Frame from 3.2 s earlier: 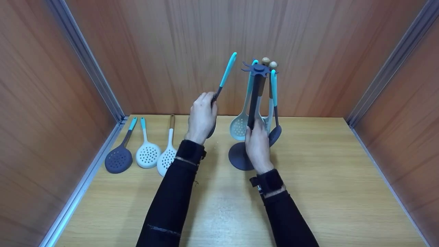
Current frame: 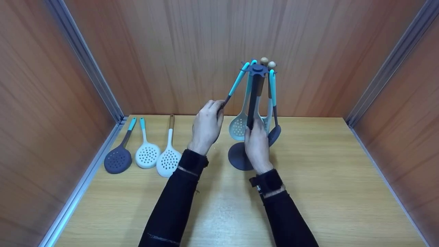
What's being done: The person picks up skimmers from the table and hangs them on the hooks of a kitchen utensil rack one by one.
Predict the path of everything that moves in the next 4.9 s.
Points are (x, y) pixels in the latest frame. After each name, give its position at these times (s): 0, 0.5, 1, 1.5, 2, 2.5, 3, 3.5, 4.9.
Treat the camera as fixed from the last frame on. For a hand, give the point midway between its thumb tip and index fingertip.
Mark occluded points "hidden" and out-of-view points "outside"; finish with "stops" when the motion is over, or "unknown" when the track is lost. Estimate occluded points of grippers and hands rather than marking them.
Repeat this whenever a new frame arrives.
dark gray skimmer with turquoise handle: (226, 101) (227, 104) (230, 107) (232, 109) (233, 109) (235, 108) (238, 107) stops
left hand: (221, 106) (222, 109) (225, 113) (227, 115) (227, 117) (228, 119) (229, 122) (226, 121) (183, 122)

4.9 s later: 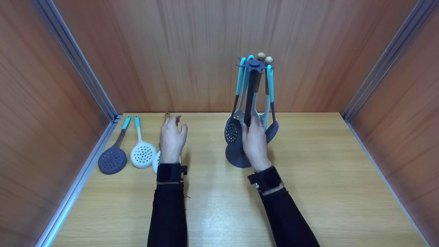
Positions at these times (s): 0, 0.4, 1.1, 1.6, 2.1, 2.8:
left hand: (179, 119) (167, 124) (161, 133) (163, 138) (162, 139) (161, 133)

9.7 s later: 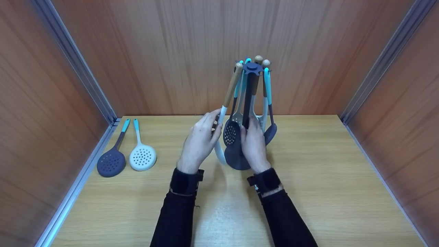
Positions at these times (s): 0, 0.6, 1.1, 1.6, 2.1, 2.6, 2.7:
left hand: (218, 117) (222, 118) (222, 118) (216, 118) (201, 118) (188, 117) (186, 117)

